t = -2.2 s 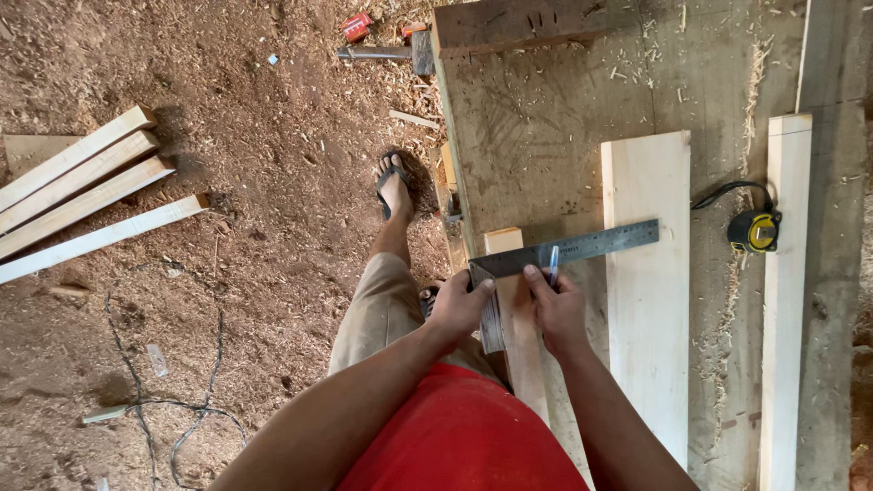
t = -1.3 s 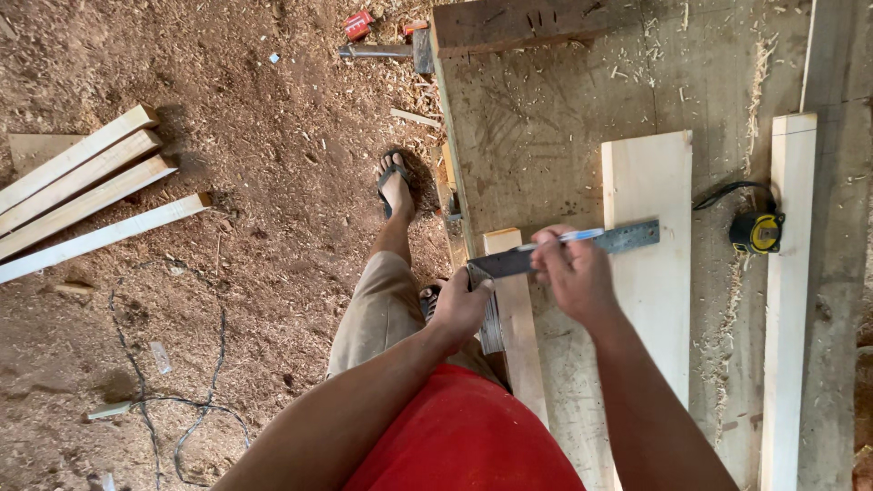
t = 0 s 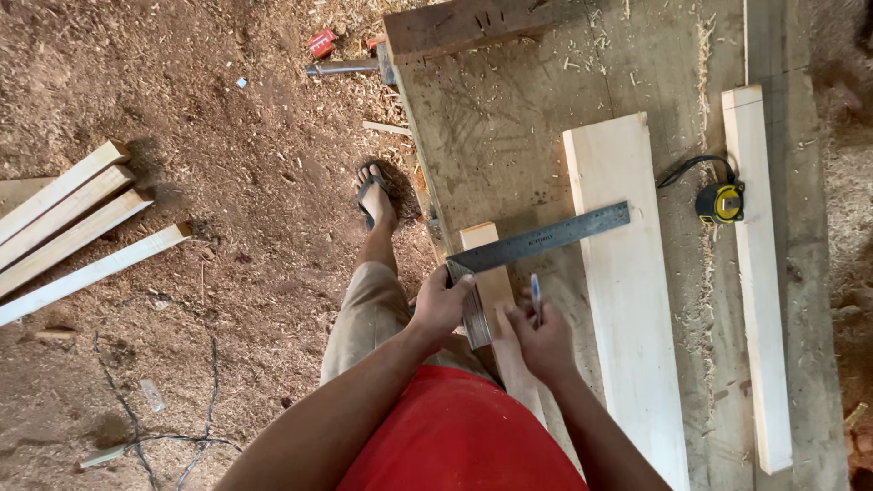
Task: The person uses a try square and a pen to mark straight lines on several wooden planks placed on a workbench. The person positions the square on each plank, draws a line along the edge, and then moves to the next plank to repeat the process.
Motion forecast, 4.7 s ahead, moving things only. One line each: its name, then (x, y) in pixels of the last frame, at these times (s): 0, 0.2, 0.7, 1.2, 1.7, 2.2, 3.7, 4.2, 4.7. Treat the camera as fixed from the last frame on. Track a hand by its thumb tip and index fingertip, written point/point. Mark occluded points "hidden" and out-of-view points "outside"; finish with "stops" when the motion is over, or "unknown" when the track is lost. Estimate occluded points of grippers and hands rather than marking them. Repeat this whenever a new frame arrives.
metal try square: (516, 247) (516, 248) (515, 246) (517, 245) (517, 246) (516, 245) (513, 238) (459, 192) (451, 222)
blue and white pen: (536, 297) (537, 257) (534, 251) (536, 250) (536, 254) (532, 253) (572, 211) (540, 371) (532, 362)
narrow wooden plank with a dark knot: (520, 382) (520, 382) (520, 382) (520, 382) (520, 382) (520, 382) (520, 382) (526, 376) (523, 363)
left hand: (470, 274)/(470, 273) (470, 275)/(471, 274) (469, 271)/(471, 269) (470, 268)/(472, 271) (472, 268)/(475, 263) (470, 268)/(472, 270) (465, 264)/(463, 269) (409, 250)/(417, 254) (401, 280)/(409, 280)
right hand: (508, 307)/(521, 300) (515, 267)/(513, 268) (515, 259)/(510, 265) (517, 258)/(509, 264) (516, 263)/(510, 266) (515, 267)/(509, 268) (552, 207)/(544, 212) (512, 394)/(540, 365) (515, 380)/(544, 364)

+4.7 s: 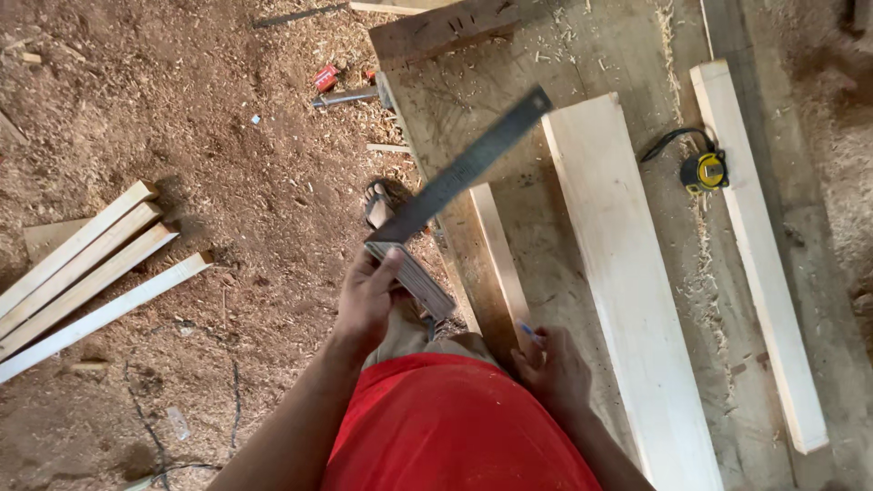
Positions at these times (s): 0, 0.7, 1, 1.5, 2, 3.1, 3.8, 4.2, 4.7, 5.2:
metal try square: (436, 192) (495, 217) (492, 216) (493, 214) (492, 218) (485, 220) (490, 215) (568, 192) (717, 447) outside
blue and white pen: (531, 336) (507, 220) (505, 216) (505, 215) (504, 220) (514, 185) (585, 236) outside outside outside
narrow wooden plank with a dark knot: (521, 334) (507, 363) stops
left hand: (393, 251)/(401, 252) (455, 245)/(460, 243) (457, 241)/(459, 242) (453, 241)/(454, 242) (455, 244)/(457, 242) (449, 246)/(446, 250) (453, 240)/(453, 240) (503, 228)/(502, 211) (651, 461)/(668, 440) outside
right hand: (515, 355)/(543, 337) (486, 234)/(485, 245) (481, 227)/(483, 240) (481, 227)/(485, 238) (481, 232)/(483, 242) (494, 178)/(487, 193) (573, 227)/(559, 237) outside outside outside

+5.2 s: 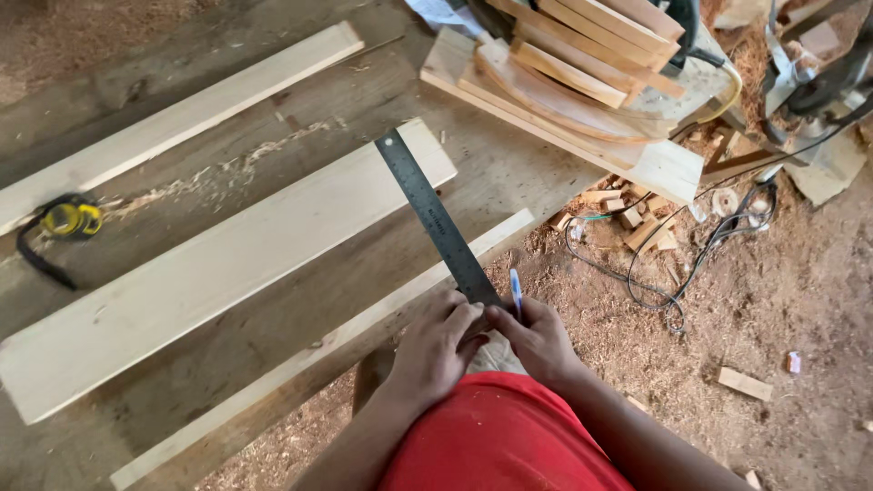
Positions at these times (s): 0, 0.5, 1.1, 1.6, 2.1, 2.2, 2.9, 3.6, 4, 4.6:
metal try square: (450, 243) (482, 228) (487, 225) (489, 228) (488, 226) (487, 226) (481, 227) (518, 230) (592, 224) hidden
blue and white pen: (516, 291) (527, 267) (574, 275) (567, 267) (559, 253) (558, 254) (573, 259) (568, 267) (626, 275) hidden
narrow wooden plank with a dark knot: (341, 338) (341, 338) (341, 338) (341, 338) (341, 338) (341, 338) (341, 338) (340, 360) (314, 342) (299, 287)
left hand: (484, 342)/(476, 316) (501, 306)/(504, 252) (509, 294)/(511, 257) (509, 296)/(512, 259) (508, 298)/(510, 259) (508, 298)/(510, 259) (503, 299)/(506, 260) (472, 308)/(457, 268) (392, 309)/(367, 262) (303, 280)/(284, 243)
right hand: (493, 314)/(487, 315) (511, 280)/(509, 290) (559, 287)/(556, 289) (560, 277)/(557, 282) (548, 253)/(540, 245) (547, 253)/(537, 244) (558, 256)/(550, 255) (556, 279)/(551, 289) (608, 285)/(601, 288) unknown

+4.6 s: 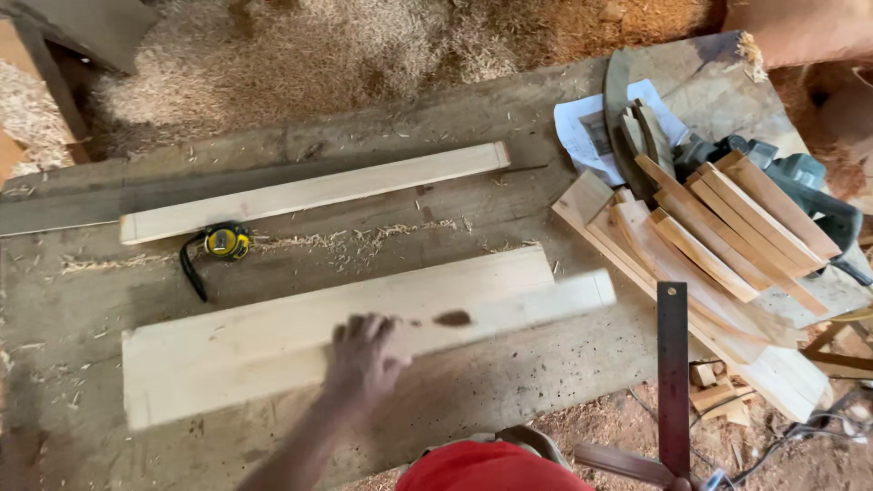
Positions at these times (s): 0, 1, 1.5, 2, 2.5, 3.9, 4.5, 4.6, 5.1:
metal try square: hidden (647, 372) (663, 383) (639, 350) (619, 321) (581, 278) (568, 307) stops
blue and white pen: hidden (709, 437) (717, 436) (702, 396) (689, 360) (593, 335) (507, 360) (487, 371) (536, 344)
narrow wooden plank with a dark knot: (375, 348) (352, 373) (381, 340) (383, 340) (330, 350) (373, 425) (198, 319) (176, 335) (309, 407)
wide pale wooden board: (334, 321) (334, 321) (334, 321) (334, 321) (334, 321) (342, 397) (337, 416) stops
left hand: (402, 365)/(392, 323) (388, 385)/(378, 341) (396, 359)/(388, 319) (402, 357)/(394, 316) (382, 365)/(366, 307) (392, 438)/(379, 394) (264, 339)/(223, 326) (240, 345)/(195, 330) (361, 378)/(371, 377)

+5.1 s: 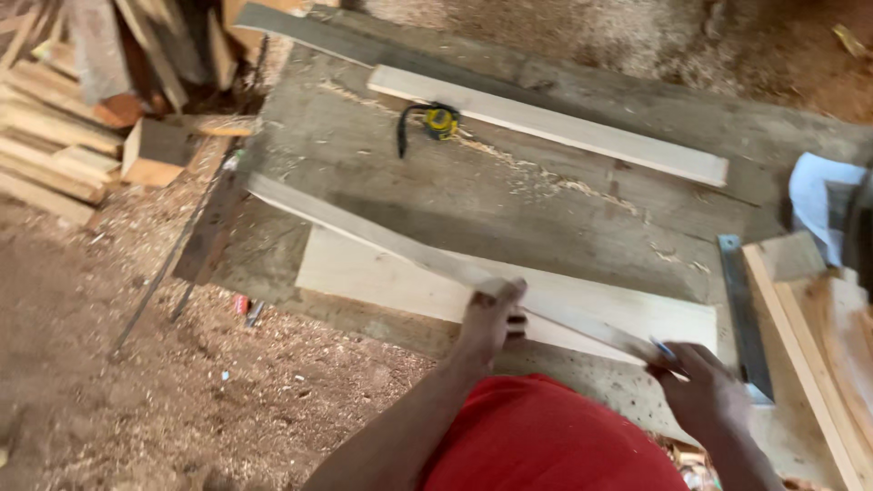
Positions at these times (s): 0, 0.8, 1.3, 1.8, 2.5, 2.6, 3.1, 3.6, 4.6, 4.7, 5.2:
blue and white pen: (664, 352) (657, 351) (659, 396) (729, 485) outside outside outside outside outside outside outside
narrow wooden plank with a dark knot: (471, 277) (486, 320) (482, 344) (668, 302) (778, 329) (763, 331) (728, 329) (731, 320) (761, 334) (763, 339) (745, 342)
wide pale wooden board: (505, 293) (505, 293) (505, 293) (456, 298) (435, 285) (427, 277) (456, 289) (487, 297) (465, 261) (459, 258) (461, 246)
left hand: (519, 282)/(515, 289) (487, 343)/(481, 330) (472, 350)/(477, 330) (475, 334)/(495, 251) (460, 308)/(464, 290) (446, 299)/(458, 286) (448, 323)/(460, 306) (460, 321)/(482, 297) (477, 274)/(472, 248) (473, 271)/(472, 240) (473, 262)/(474, 221)
right hand: (648, 367)/(661, 348) (648, 373)/(654, 346) (649, 413)/(670, 386) (694, 472)/(714, 471) (692, 483)/(705, 482) (689, 485)/(704, 484) outside (687, 460)/(695, 463) outside outside outside

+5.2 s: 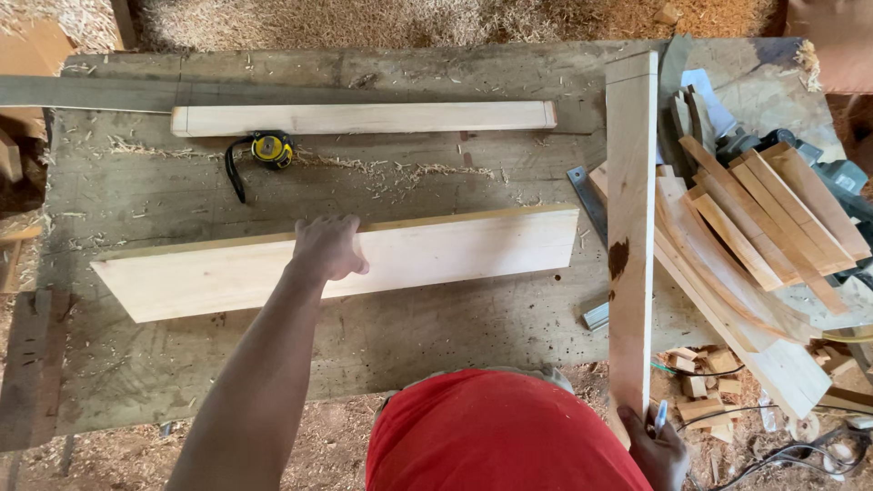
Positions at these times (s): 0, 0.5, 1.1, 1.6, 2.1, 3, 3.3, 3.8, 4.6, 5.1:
blue and white pen: (660, 417) (651, 412) (643, 417) (642, 417) (653, 424) (643, 404) (643, 400) (643, 382) (496, 323) (533, 307)
narrow wooden plank with a dark knot: (630, 252) (615, 250) (603, 256) (607, 258) (648, 256) (644, 243) (624, 240) (538, 245) (402, 331) (409, 329)
wide pale wooden board: (348, 262) (349, 266) (340, 309) (359, 334) (382, 283) (289, 328) (325, 314) (354, 314) (396, 304) (396, 304)
left hand: (367, 273)/(354, 231) (369, 275)/(359, 238) (370, 317)/(372, 292) (394, 379)/(399, 297) (406, 328)/(415, 238) (278, 300)/(233, 356) (371, 352)/(315, 328) (382, 352)/(390, 278) (387, 344)/(374, 322) (379, 340)/(374, 327)
right hand: (625, 410)/(637, 408) (617, 406)/(629, 403) (610, 411)/(622, 402) (608, 413)/(621, 405) (616, 412)/(622, 398) (609, 396)/(614, 393) (609, 391)/(616, 389) (614, 380)/(631, 370) (492, 328)/(495, 314) (533, 333)/(536, 297)

